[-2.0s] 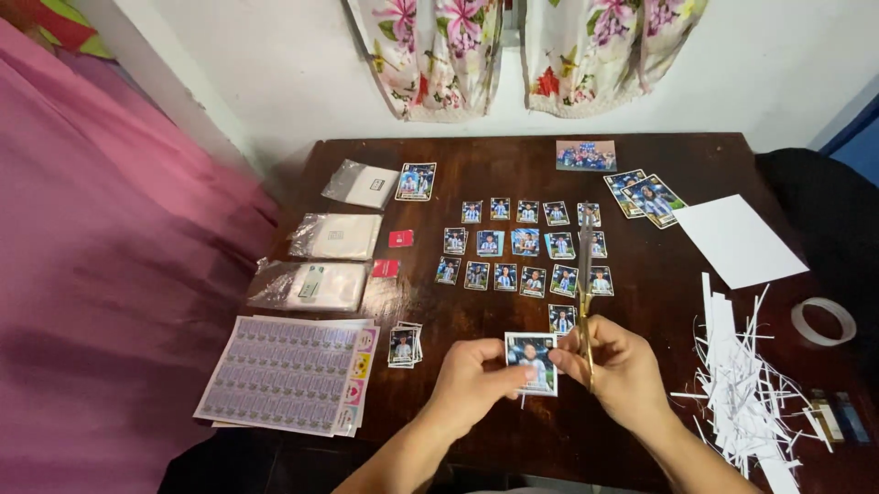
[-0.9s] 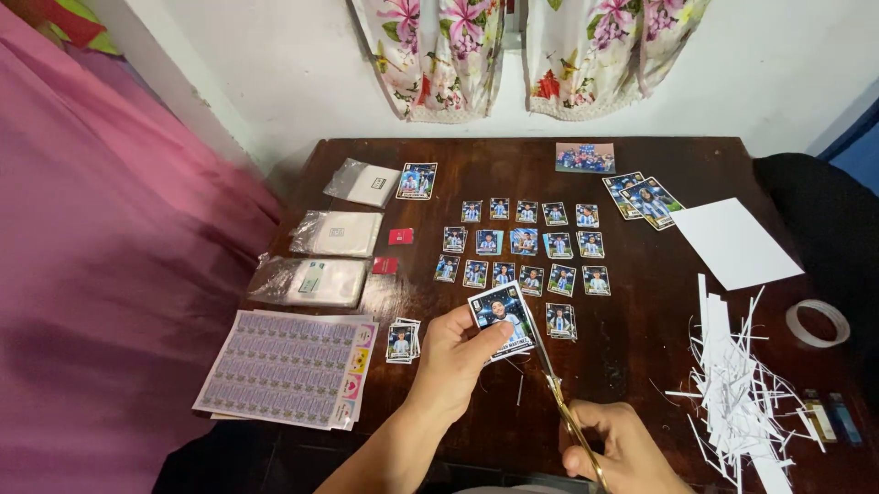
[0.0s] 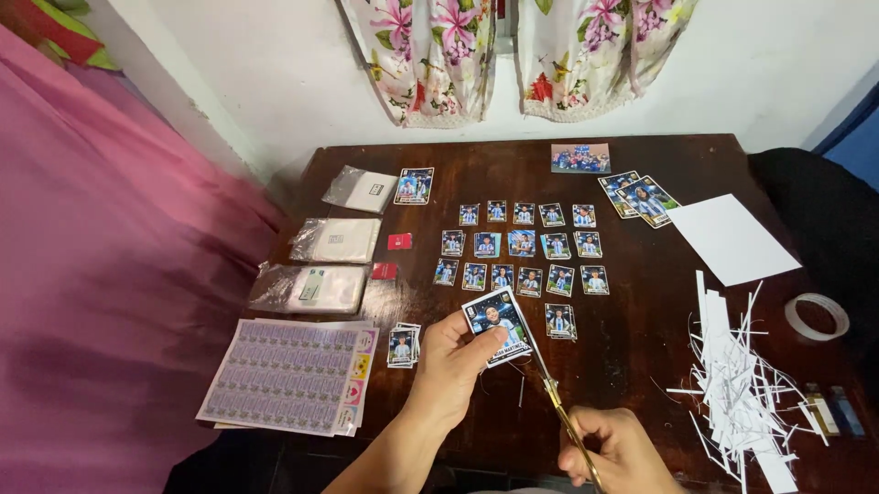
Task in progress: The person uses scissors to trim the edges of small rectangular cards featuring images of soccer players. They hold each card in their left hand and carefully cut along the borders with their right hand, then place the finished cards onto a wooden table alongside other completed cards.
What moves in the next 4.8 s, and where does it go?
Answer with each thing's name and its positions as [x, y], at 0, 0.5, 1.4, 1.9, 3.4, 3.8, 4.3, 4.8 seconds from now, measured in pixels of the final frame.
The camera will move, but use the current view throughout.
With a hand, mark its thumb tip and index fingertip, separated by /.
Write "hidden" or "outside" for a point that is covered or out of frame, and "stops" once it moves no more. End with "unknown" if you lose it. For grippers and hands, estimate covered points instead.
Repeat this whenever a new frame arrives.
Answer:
soccer player card: [497, 328] [497, 329] [501, 329] [512, 337] [494, 342] [494, 341] [495, 341] [482, 323]
left hand: [501, 331]/[506, 321] [504, 333]/[508, 322] [505, 334]/[511, 323] [516, 341]/[523, 333] [497, 346]/[491, 348] [497, 343]/[495, 341] [498, 344]/[496, 338] [482, 321]/[486, 314]

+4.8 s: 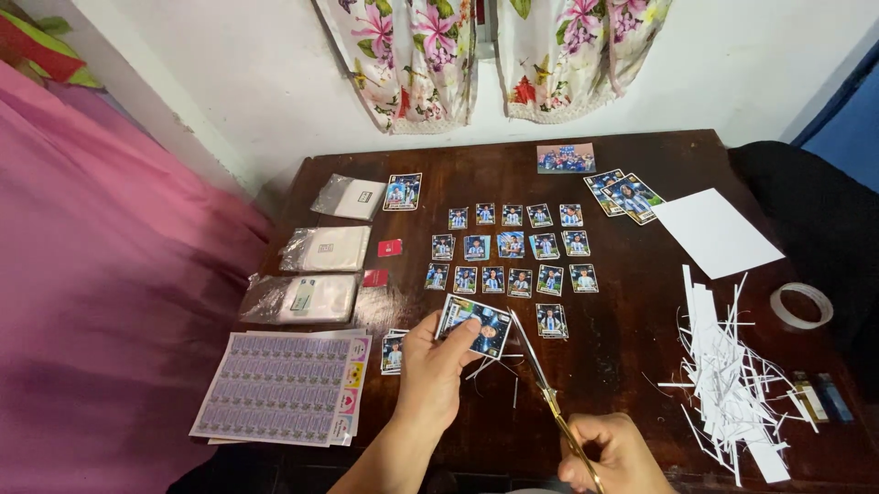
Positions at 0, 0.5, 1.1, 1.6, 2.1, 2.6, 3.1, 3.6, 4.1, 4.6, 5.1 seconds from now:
gold-handled scissors: [549, 398] [564, 386] [562, 383] [562, 384] [550, 397] [551, 400] [550, 398] [550, 396] [553, 395] [552, 353] [527, 371]
soccer player card: [474, 327] [519, 361] [512, 353] [510, 350] [492, 331] [492, 334] [490, 334] [489, 333] [495, 341] [515, 405] [461, 348]
left hand: [474, 324]/[477, 317] [522, 358]/[530, 353] [510, 352]/[519, 347] [511, 350]/[517, 346] [495, 331]/[498, 319] [498, 334]/[501, 322] [495, 333]/[498, 320] [491, 332]/[496, 320] [498, 340]/[504, 330] [514, 409]/[516, 402] [463, 348]/[461, 350]
right hand: [556, 466]/[584, 469] [560, 446]/[566, 447] [559, 454]/[573, 454] [561, 453]/[574, 453] [563, 470]/[580, 462] [558, 468]/[583, 465] [553, 470]/[584, 465] [552, 463]/[582, 467] [557, 465]/[585, 465] [546, 412]/[561, 420] [528, 424]/[542, 435]

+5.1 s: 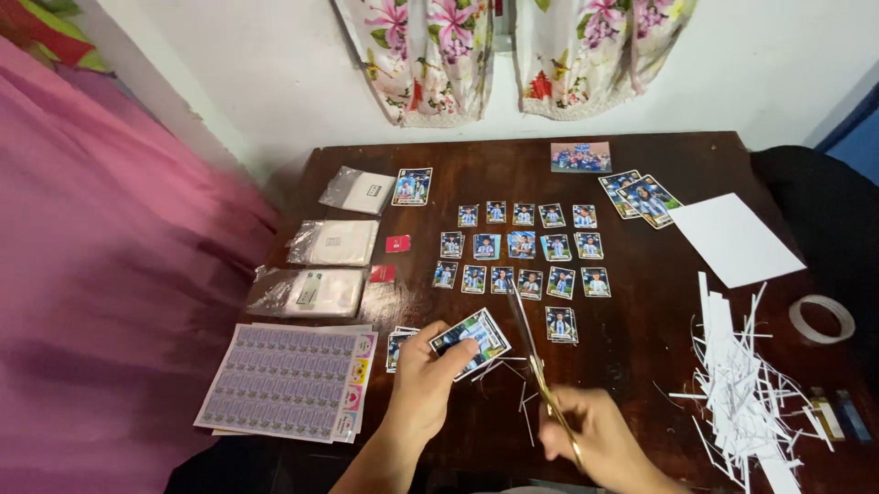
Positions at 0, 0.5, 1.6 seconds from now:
gold-handled scissors: [537, 369] [536, 392] [537, 393]
right hand: [536, 423]/[550, 434] [557, 459]/[566, 457] [539, 456]/[567, 460]

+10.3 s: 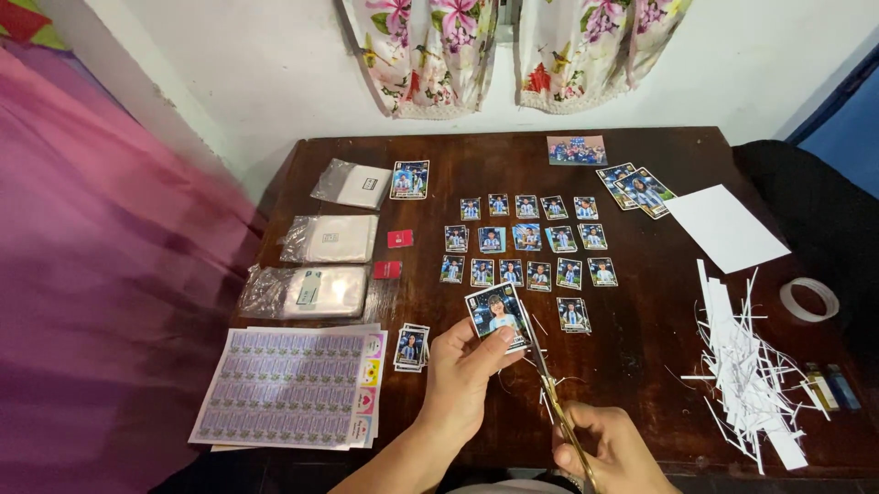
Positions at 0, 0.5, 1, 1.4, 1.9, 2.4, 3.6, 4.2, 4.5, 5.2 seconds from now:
gold-handled scissors: [548, 386] [550, 389] [550, 391] [549, 392] [552, 390] [554, 391] [548, 401] [545, 409] [556, 387] [556, 388]
soccer player card: [497, 321] [499, 323] [498, 324] [498, 325] [508, 332] [510, 334] [474, 316] [468, 313] [494, 335] [499, 338]
left hand: [506, 331]/[514, 324] [508, 334]/[517, 326] [508, 333]/[516, 326] [507, 335]/[513, 326] [515, 342]/[524, 336] [518, 343]/[526, 337] [467, 323]/[471, 316] [460, 321]/[465, 312] [484, 338]/[489, 329] [494, 344]/[498, 332]
right hand: [552, 449]/[570, 455] [559, 453]/[574, 457] [549, 454]/[572, 462] [545, 454]/[571, 461] [549, 453]/[573, 461] [550, 450]/[576, 461] [568, 468]/[586, 473] [565, 473]/[586, 473] [573, 448]/[577, 458] [572, 453]/[577, 458]

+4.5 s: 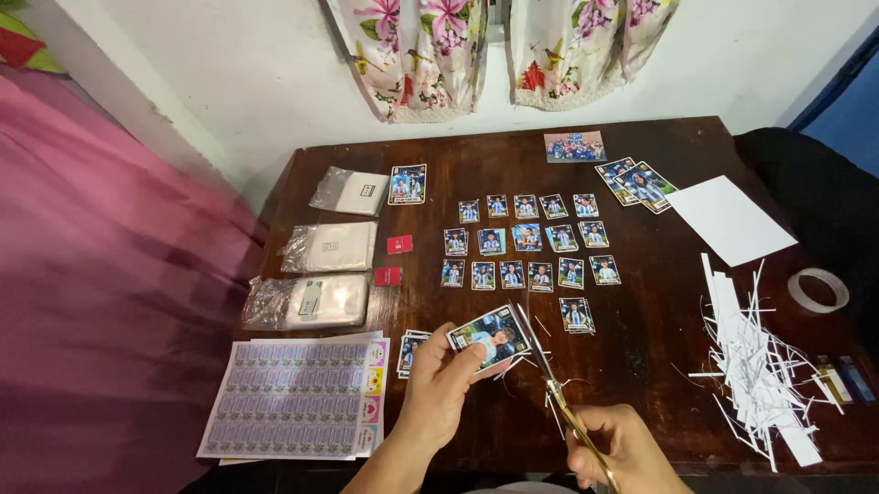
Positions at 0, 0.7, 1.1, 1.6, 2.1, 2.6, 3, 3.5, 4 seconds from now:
gold-handled scissors: [555, 390] [555, 390] [554, 390] [553, 391] [571, 367] [550, 320] [555, 323] [557, 296] [549, 384]
soccer player card: [489, 340] [495, 343] [494, 342] [491, 343] [496, 344] [515, 363] [515, 346] [514, 352] [479, 332]
left hand: [479, 344]/[484, 334] [489, 350]/[494, 337] [487, 348]/[494, 336] [485, 348]/[491, 335] [489, 348]/[494, 340] [506, 364]/[502, 366] [513, 355]/[515, 354] [512, 357]/[509, 359] [474, 331]/[464, 333]
right hand: [574, 452]/[579, 460] [573, 456]/[579, 460] [571, 455]/[584, 461] [559, 454]/[581, 462] [566, 431]/[584, 441] [544, 378]/[551, 387] [547, 378]/[550, 387] [554, 357]/[552, 358] [569, 453]/[572, 456]

